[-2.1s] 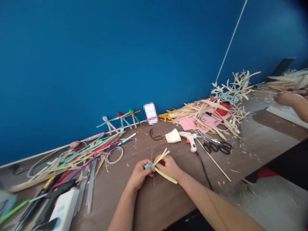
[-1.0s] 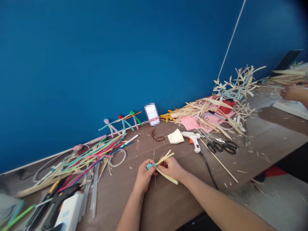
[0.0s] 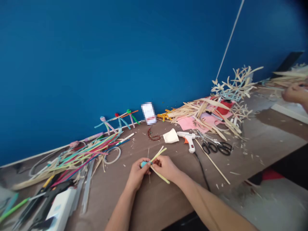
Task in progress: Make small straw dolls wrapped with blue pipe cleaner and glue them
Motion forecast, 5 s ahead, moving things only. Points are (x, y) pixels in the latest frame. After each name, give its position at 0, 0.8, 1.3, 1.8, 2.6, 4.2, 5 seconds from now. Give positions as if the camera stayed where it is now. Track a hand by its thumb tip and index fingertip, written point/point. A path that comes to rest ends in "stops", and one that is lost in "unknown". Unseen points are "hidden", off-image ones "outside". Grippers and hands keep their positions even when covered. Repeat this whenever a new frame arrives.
straw doll wrapped with blue pipe cleaner: (152, 163) (153, 167) (152, 171) (147, 161) (147, 161) hidden (151, 159)
left hand: (151, 162)/(150, 162) (152, 165)/(153, 165) (149, 170)/(149, 170) (146, 161)/(146, 163) (144, 161)/(145, 162) (156, 154)/(157, 152) (150, 160)/(150, 160)
right hand: (153, 165)/(151, 165) (153, 162)/(153, 162) (152, 166)/(154, 169) (151, 165)/(151, 166) (151, 166)/(156, 171) (131, 223)/(127, 178) (158, 164)/(158, 166)

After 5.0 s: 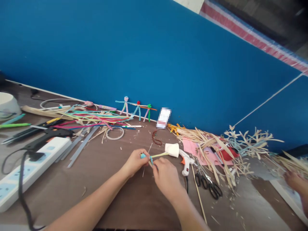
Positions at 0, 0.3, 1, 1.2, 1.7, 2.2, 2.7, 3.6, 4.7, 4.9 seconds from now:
straw doll wrapped with blue pipe cleaner: (151, 158) (152, 164) (151, 158) (150, 158) (152, 167) (151, 158) (151, 162) (148, 154) (155, 154) (155, 154)
left hand: (150, 158)/(149, 158) (151, 163)/(150, 163) (151, 156)/(148, 157) (149, 158)/(148, 158) (152, 167)/(151, 166) (150, 155)/(147, 156) (148, 161)/(149, 162) (147, 150)/(145, 152) (157, 153)/(158, 152) (155, 150)/(156, 152)
right hand: (155, 167)/(154, 168) (157, 158)/(156, 162) (153, 163)/(152, 168) (155, 165)/(154, 166) (158, 159)/(156, 160) (154, 162)/(154, 169) (156, 161)/(155, 163) (149, 153)/(146, 154) (157, 151)/(154, 156) (157, 152)/(153, 155)

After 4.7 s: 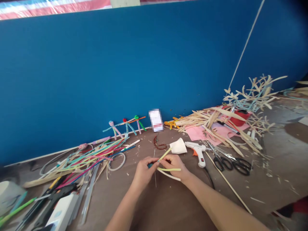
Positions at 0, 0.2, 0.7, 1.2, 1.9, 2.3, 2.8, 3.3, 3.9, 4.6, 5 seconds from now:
straw doll wrapped with blue pipe cleaner: (159, 164) (160, 163) (158, 166) (160, 172) (158, 167) (162, 171) (158, 167) (159, 170) (159, 167) (162, 173) (159, 167)
left hand: (159, 162)/(161, 160) (158, 160)/(160, 160) (155, 163)/(157, 163) (160, 171)/(161, 173) (154, 164)/(157, 162) (159, 169)/(163, 169) (156, 165)/(157, 164) (156, 167)/(160, 167) (156, 164)/(159, 161) (160, 170)/(163, 170) (157, 165)/(160, 162)
right hand: (160, 160)/(161, 165) (161, 160)/(159, 165) (161, 166)/(160, 166) (165, 167)/(163, 170) (161, 169)/(161, 173) (165, 161)/(164, 161) (162, 169)/(163, 173) (164, 165)/(162, 167) (161, 167)/(163, 172) (166, 162)/(165, 163) (163, 168)/(164, 173)

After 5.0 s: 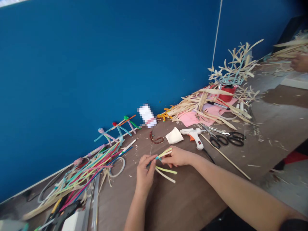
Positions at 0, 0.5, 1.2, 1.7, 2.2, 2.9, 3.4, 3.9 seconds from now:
left hand: (155, 160)/(158, 156) (152, 161)/(155, 157) (160, 164)/(160, 163) (154, 160)/(156, 157) (157, 162)/(160, 160) (157, 162)/(161, 159) (154, 160)/(158, 155) (152, 160)/(156, 156)
right hand: (163, 161)/(164, 165) (162, 157)/(161, 160) (163, 158)/(165, 160) (161, 167)/(166, 171) (161, 156)/(163, 158) (163, 151)/(163, 154) (161, 155)/(162, 156) (160, 162)/(159, 165)

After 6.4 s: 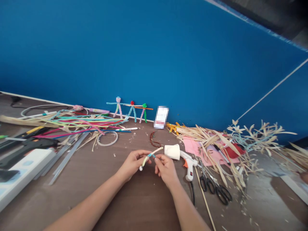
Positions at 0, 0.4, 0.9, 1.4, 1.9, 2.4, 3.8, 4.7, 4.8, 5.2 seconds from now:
straw doll wrapped with blue pipe cleaner: (149, 157) (149, 160) (150, 164) (150, 166) (150, 164) (152, 169) (153, 171) (148, 162) stops
left hand: (151, 156)/(153, 154) (148, 155)/(151, 153) (150, 161)/(152, 160) (152, 163)/(154, 162) (149, 159)/(151, 159) (154, 167)/(157, 168) (154, 167)/(156, 168) (147, 159)/(150, 155) (148, 160)/(150, 156) (148, 158)/(153, 154)
right hand: (154, 158)/(153, 160) (150, 164)/(149, 165) (158, 160)/(155, 161) (156, 161)/(156, 166) (154, 163)/(151, 168) (160, 160)/(161, 163) (159, 159)/(160, 162) (150, 159)/(149, 165) (150, 159)/(149, 165) (152, 158)/(149, 163)

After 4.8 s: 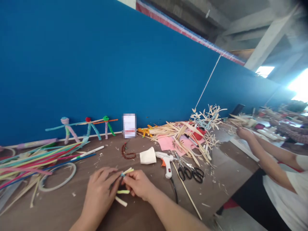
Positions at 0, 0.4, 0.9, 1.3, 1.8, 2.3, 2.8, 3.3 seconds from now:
straw doll wrapped with blue pipe cleaner: (121, 182) (121, 181) (122, 182) (122, 185) (124, 191) (123, 190) (120, 185) (122, 186)
left hand: (120, 180)/(122, 174) (119, 178)/(125, 171) (120, 179)/(126, 174) (119, 179)/(122, 178) (125, 188)/(126, 188) (124, 186)/(127, 185) (119, 178)/(123, 176) (119, 180)/(122, 179)
right hand: (122, 178)/(123, 185) (125, 175)/(123, 182) (124, 177)/(123, 185) (127, 180)/(125, 183) (128, 179)/(131, 178) (127, 177)/(132, 179) (123, 180)/(123, 186) (126, 183)/(125, 186)

